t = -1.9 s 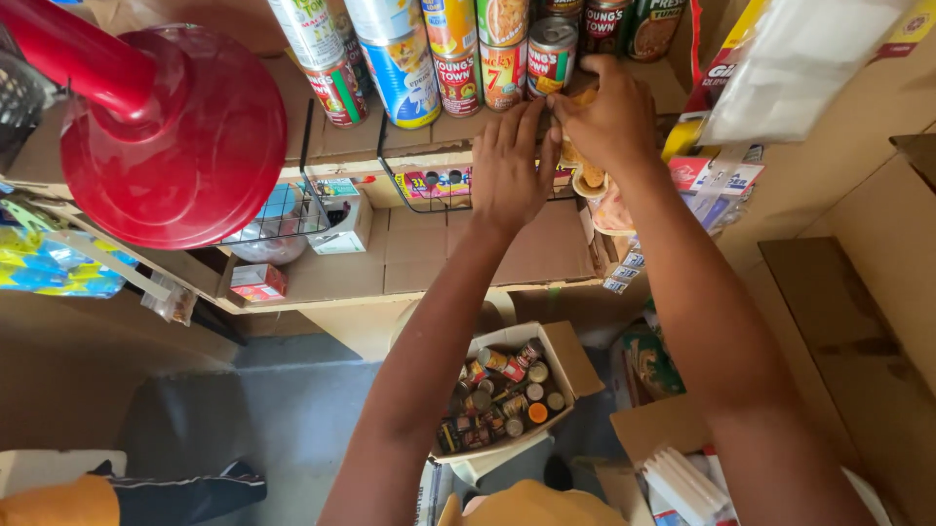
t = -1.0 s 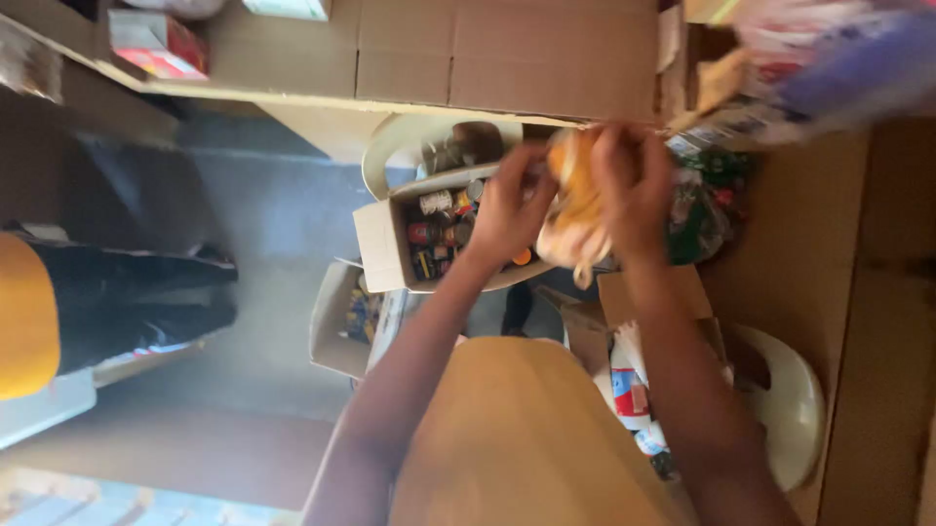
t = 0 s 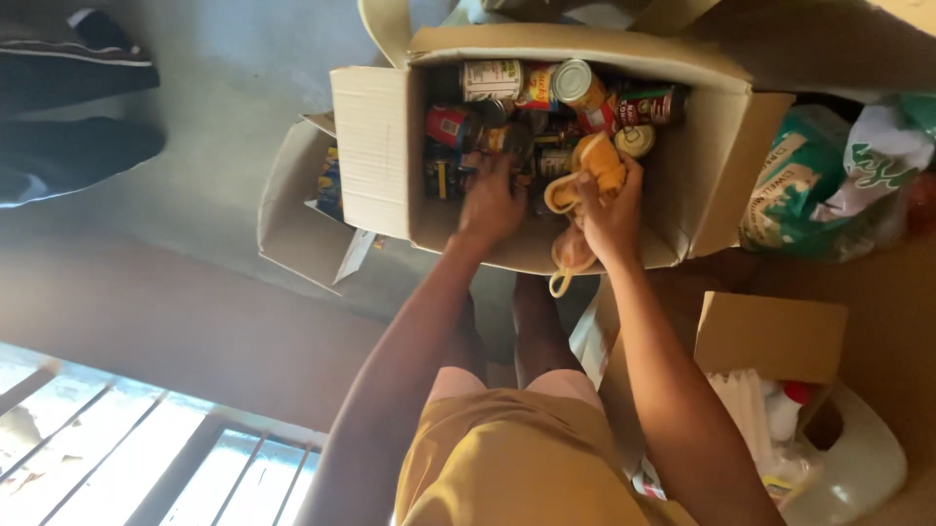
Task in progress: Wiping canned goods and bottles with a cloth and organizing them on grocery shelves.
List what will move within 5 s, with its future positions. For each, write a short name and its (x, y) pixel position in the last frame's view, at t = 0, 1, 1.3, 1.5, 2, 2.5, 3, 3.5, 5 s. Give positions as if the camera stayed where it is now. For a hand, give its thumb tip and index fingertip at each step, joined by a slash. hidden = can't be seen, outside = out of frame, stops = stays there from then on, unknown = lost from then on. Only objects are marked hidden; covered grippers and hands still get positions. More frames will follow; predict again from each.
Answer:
orange cloth: (591, 183) (535, 149) (534, 152) (542, 174) (625, 285) hidden hidden hidden hidden
red and yellow Lucky 7 can: hidden hidden (505, 146) (506, 174) (542, 299) outside hidden hidden hidden
left hand: (527, 188)/(516, 158) (506, 163)/(511, 123) (507, 171)/(500, 127) (519, 194)/(498, 148) (523, 277)/(545, 236) unknown
right hand: (585, 175)/(613, 151) (531, 146)/(547, 125) (535, 148)/(544, 126) (547, 170)/(558, 148) (685, 301)/(652, 214) unknown

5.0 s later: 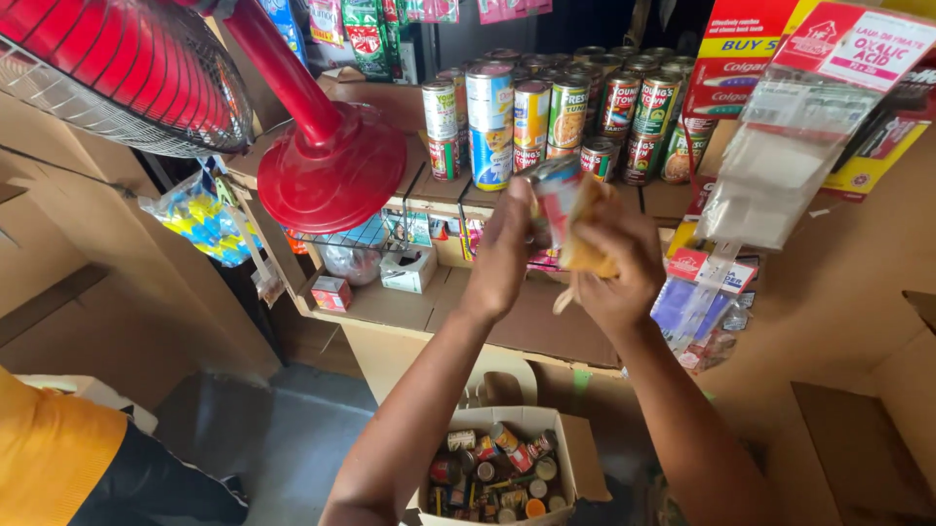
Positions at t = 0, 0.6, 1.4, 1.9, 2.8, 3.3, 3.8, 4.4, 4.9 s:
orange cloth: (589, 234) (569, 202) (577, 227) (569, 181) (591, 263) (573, 210) (596, 246) (612, 251) (643, 274)
red and yellow Lucky 7 can: (556, 200) (538, 221) (535, 212) (540, 209) (541, 204) (545, 200) (561, 204) (592, 216) (649, 161)
left hand: (523, 191)/(542, 197) (569, 242)/(527, 175) (537, 198)/(555, 183) (566, 224)/(542, 154) (558, 212)/(544, 175) (556, 219)/(533, 160) (533, 180)/(586, 188) (609, 231)/(577, 181) (639, 173)/(623, 153)
right hand: (570, 238)/(586, 223) (557, 219)/(554, 177) (566, 249)/(575, 257) (556, 204)/(563, 162) (618, 204)/(612, 179) (569, 231)/(553, 219) (568, 252)/(599, 235) (585, 255)/(617, 207) (619, 187)/(677, 155)

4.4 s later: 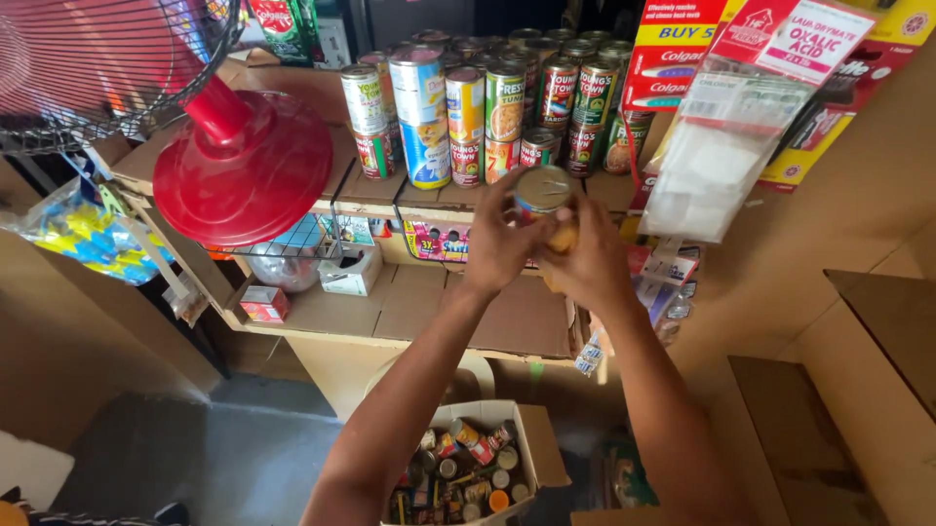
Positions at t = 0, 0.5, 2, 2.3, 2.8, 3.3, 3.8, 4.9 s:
orange cloth: (562, 238) (593, 257) (496, 304) (469, 429) (489, 447) (494, 425) (483, 429) (472, 428)
red and yellow Lucky 7 can: (540, 202) (596, 139) hidden hidden hidden hidden hidden hidden
slim yellow can with silver lid: hidden hidden hidden (434, 388) (434, 388) (470, 389) (470, 404) hidden
left hand: (558, 217)/(521, 164) (586, 152)/(569, 131) (476, 292)/(484, 288) (439, 400)/(443, 408) (448, 469)/(448, 466) (467, 437)/(463, 414) (471, 437)/(468, 419) (457, 423)/(451, 403)
right hand: (534, 244)/(565, 191) (566, 166)/(623, 130) (502, 281)/(507, 272) (470, 388)/(476, 386) (509, 417)/(508, 423) (484, 418)/(496, 397) (479, 434)/(483, 408) (474, 435)/(476, 408)

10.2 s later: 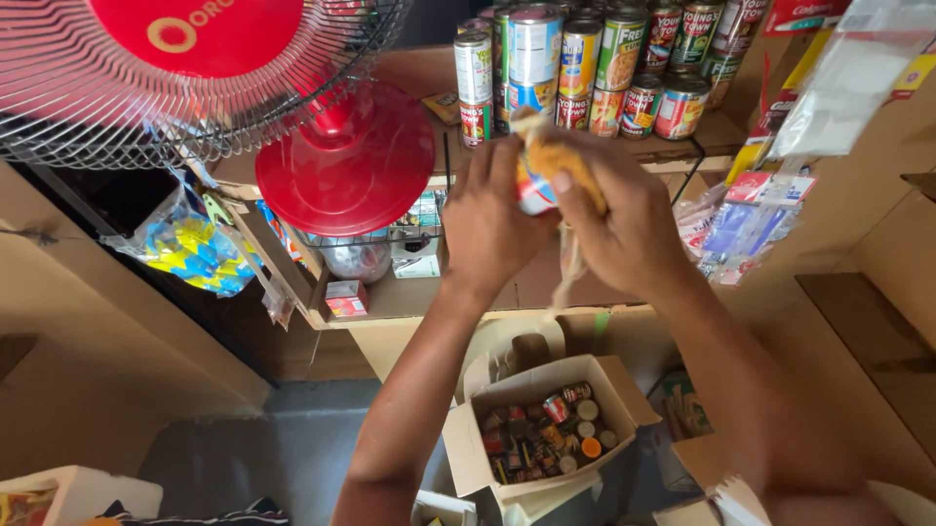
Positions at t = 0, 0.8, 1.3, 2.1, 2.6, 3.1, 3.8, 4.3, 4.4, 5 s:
orange cloth: (563, 168) (593, 200) (595, 274) (722, 176) (715, 172) (713, 167) (703, 193) (602, 387) (581, 397) (570, 391)
red and yellow Lucky 7 can: (537, 186) (537, 169) (600, 167) (704, 69) (710, 48) (712, 40) (696, 97) stops
left hand: (557, 199)/(521, 138) (523, 157)/(540, 138) (639, 201)/(590, 118) (746, 51)/outside (747, 49)/(726, 8) (741, 51)/(731, 11) (674, 191)/(666, 173) (604, 412)/(589, 386) (575, 409)/(582, 420) (537, 433)/(521, 413)
right hand: (557, 178)/(552, 137) (582, 196)/(606, 173) (627, 194)/(611, 168) (696, 120)/(754, 69) (702, 94)/(721, 76) (709, 92)/(731, 75) (693, 194)/(712, 177) (607, 368)/(608, 357) (582, 404)/(586, 389) (569, 396)/(580, 383)

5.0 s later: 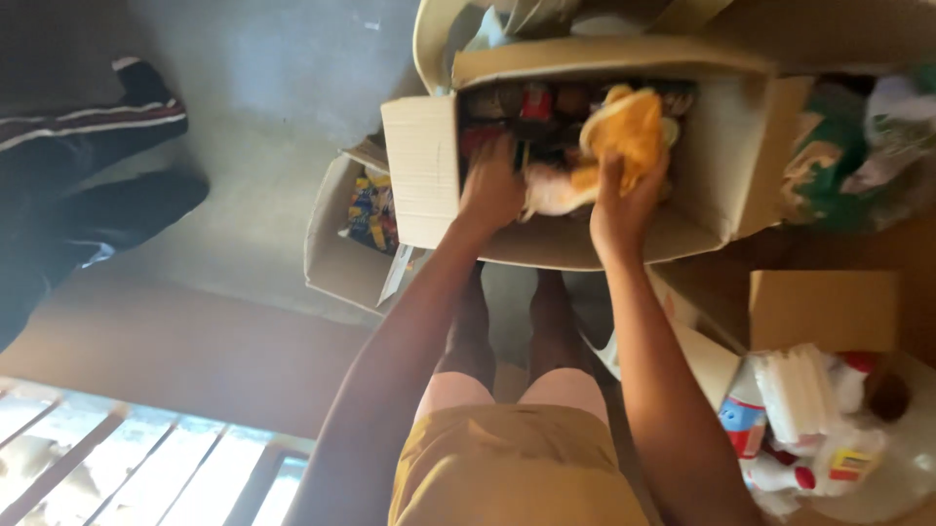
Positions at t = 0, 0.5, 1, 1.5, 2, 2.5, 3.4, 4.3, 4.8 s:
orange cloth: (617, 139) (525, 153) (513, 160) (577, 223) outside hidden hidden hidden hidden
red can with blue band: (477, 142) (489, 168) (503, 198) (520, 235) outside hidden hidden hidden hidden
left hand: (522, 176)/(508, 132) (497, 138)/(495, 109) (498, 142)/(489, 122) (531, 262)/(501, 207) outside/(823, 443) unknown
right hand: (609, 153)/(647, 127) (514, 184)/(525, 159) (500, 179)/(529, 143) (604, 242)/(595, 211) outside unknown

